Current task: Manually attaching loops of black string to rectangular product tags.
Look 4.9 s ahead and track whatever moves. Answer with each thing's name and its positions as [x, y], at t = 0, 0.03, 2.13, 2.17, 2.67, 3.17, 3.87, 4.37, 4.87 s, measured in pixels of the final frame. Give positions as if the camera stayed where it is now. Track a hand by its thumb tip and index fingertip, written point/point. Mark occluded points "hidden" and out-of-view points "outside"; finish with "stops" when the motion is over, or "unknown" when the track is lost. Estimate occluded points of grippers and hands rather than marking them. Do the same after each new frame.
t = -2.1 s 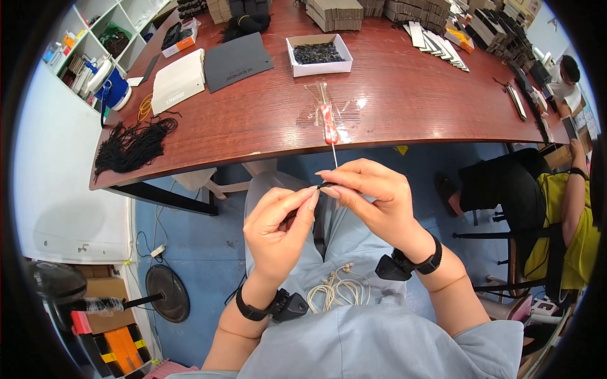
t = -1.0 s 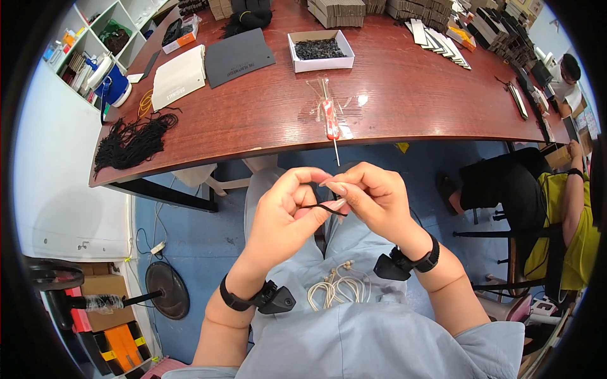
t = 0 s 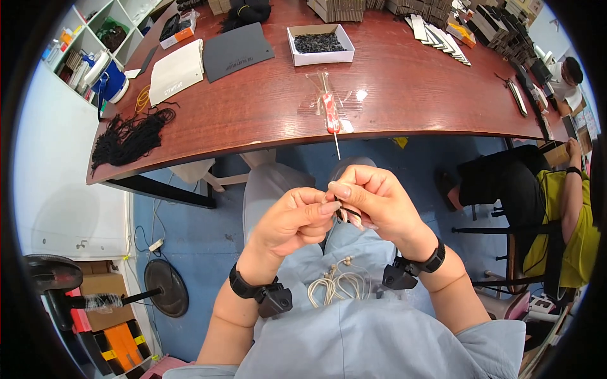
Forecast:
black string loop: [345, 210] [345, 211] [331, 196] [330, 196] [330, 196] [325, 197] [312, 196] [315, 185] [302, 190]
left hand: [326, 206]/[333, 211] [326, 206]/[334, 211] [314, 202]/[314, 188] [314, 202]/[314, 187] [316, 202]/[319, 188] [297, 199]/[299, 193] [285, 187]/[296, 187] [301, 184]/[309, 180] [274, 175]/[284, 176]
right hand: [339, 185]/[335, 200] [340, 185]/[335, 200] [345, 200]/[332, 184] [345, 200]/[332, 185] [345, 200]/[338, 186] [353, 201]/[344, 193] [346, 212]/[337, 199] [328, 194]/[309, 185] [318, 214]/[314, 206]

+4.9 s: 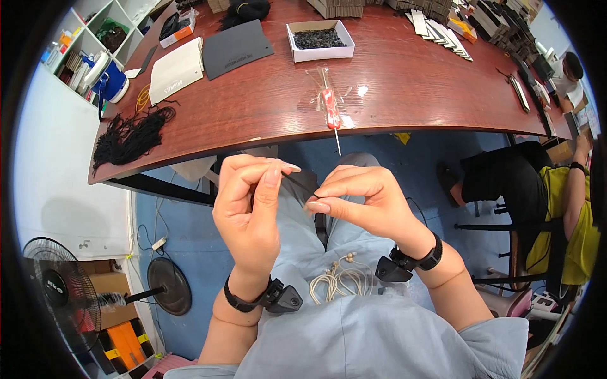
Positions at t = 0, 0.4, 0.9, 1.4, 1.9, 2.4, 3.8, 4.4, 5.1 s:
black string loop: [302, 187] [323, 192] [319, 205] [349, 194] [362, 199] [350, 204] [373, 157] [383, 202] [346, 165]
white rectangular tag: hidden hidden hidden hidden [257, 60] [265, 104] [329, 170] [330, 164] [345, 172]
dark gray rectangular tag: hidden hidden hidden hidden hidden [273, 111] hidden hidden [350, 166]
left hand: [273, 172]/[283, 172] [301, 181]/[305, 179] [248, 113]/[247, 101] [174, 73]/[174, 61] [242, 72]/[241, 56] [253, 117]/[258, 95] [327, 185]/[317, 156] [323, 167]/[322, 158] [320, 179]/[325, 171]
right hand: [319, 211]/[314, 202] [337, 219]/[327, 201] [328, 208]/[321, 212] [355, 202]/[346, 208] [358, 209]/[350, 214] [347, 212]/[338, 217] [351, 158]/[346, 158] [377, 152]/[374, 191] [373, 141]/[372, 166]

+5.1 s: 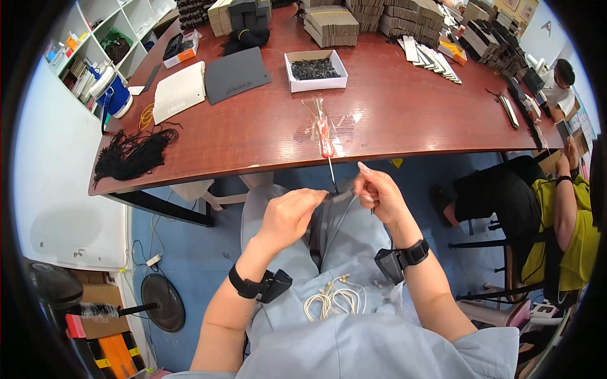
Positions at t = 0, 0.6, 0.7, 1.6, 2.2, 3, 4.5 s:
black string loop: [338, 190] [336, 196] [335, 197] [347, 197] [351, 186] [344, 196] hidden
white rectangular tag: [337, 197] [335, 213] [335, 213] [330, 241] [329, 254] [315, 241] [402, 46]
dark gray rectangular tag: [341, 191] [337, 209] [336, 209] [334, 252] [339, 270] [332, 196] hidden
left hand: [314, 204]/[318, 197] [316, 218]/[322, 212] [315, 218]/[321, 213] [318, 243]/[320, 234] [322, 258]/[319, 247] [311, 244]/[313, 220] [260, 217]/[257, 200]
right hand: [363, 168]/[362, 191] [341, 189]/[334, 189] [339, 190]/[334, 190] [366, 168]/[362, 170] [362, 178]/[372, 150] [357, 179]/[350, 179] [410, 54]/[420, 64]

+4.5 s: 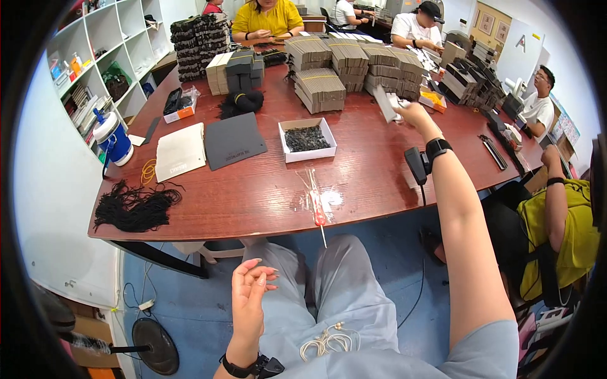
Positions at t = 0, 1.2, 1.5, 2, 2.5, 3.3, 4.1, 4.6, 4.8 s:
left hand: [262, 277]/[258, 261] [258, 275]/[252, 262] [173, 223]/[170, 215] [173, 180]/[174, 180] [178, 181]/[179, 175] [187, 175]/[180, 174] [296, 145]/[290, 138] [287, 145]/[288, 143] [287, 144]/[288, 142]
right hand: [393, 111]/[402, 119] [389, 116]/[400, 104] [370, 133]/[372, 111] [362, 176]/[367, 153] [361, 176]/[367, 154] [359, 177]/[364, 157] [323, 137]/[326, 125] [301, 133]/[301, 130] [305, 129]/[304, 129]

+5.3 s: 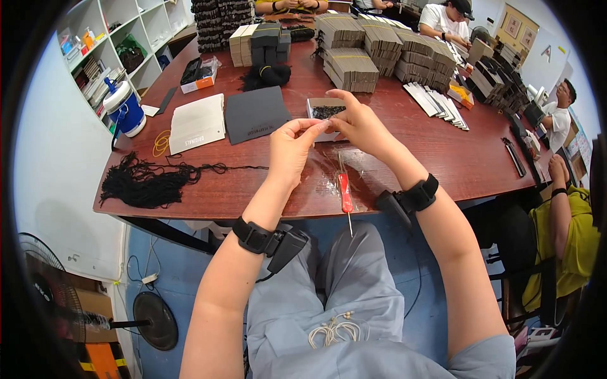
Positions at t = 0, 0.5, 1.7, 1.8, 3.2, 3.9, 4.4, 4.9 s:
black string loop: [254, 168] [256, 167] [246, 213] [255, 218] hidden [311, 367] outside outside
left hand: [323, 124]/[323, 122] [327, 126]/[325, 126] [357, 254]/[345, 250] [361, 267]/[350, 264] [299, 275]/[304, 276] [280, 362]/[289, 361] outside outside
right hand: [333, 122]/[332, 94] [335, 122]/[337, 86] [330, 236]/[300, 261] [325, 235]/[292, 259] [323, 293]/[321, 299] [333, 369]/[327, 362] outside outside

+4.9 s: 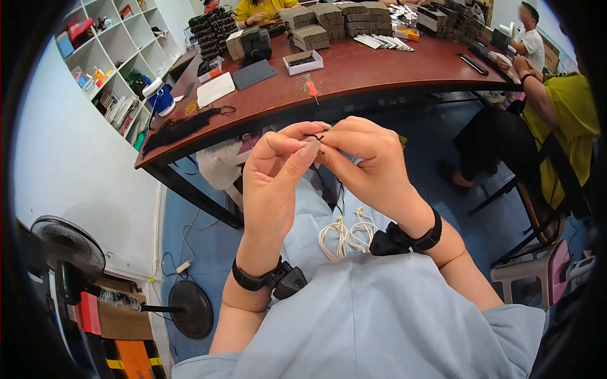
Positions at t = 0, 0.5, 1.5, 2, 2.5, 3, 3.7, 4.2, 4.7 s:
black string loop: [316, 138] [311, 149] [334, 213] [334, 166] [335, 175] [350, 201] [342, 174] [348, 179] [347, 179]
left hand: [309, 150]/[305, 151] [307, 159]/[299, 158] [335, 196]/[329, 190] [339, 178]/[339, 167] [338, 177]/[336, 152] [345, 205]/[351, 195] [341, 187]/[346, 179] [334, 177]/[341, 167] [327, 181]/[339, 174]
right hand: [319, 150]/[319, 145] [316, 167]/[317, 159] [352, 204]/[343, 192] [365, 133]/[355, 148] [355, 153]/[354, 155] [352, 177]/[356, 188] [355, 179]/[352, 168] [350, 173]/[354, 165] [380, 172]/[351, 169]

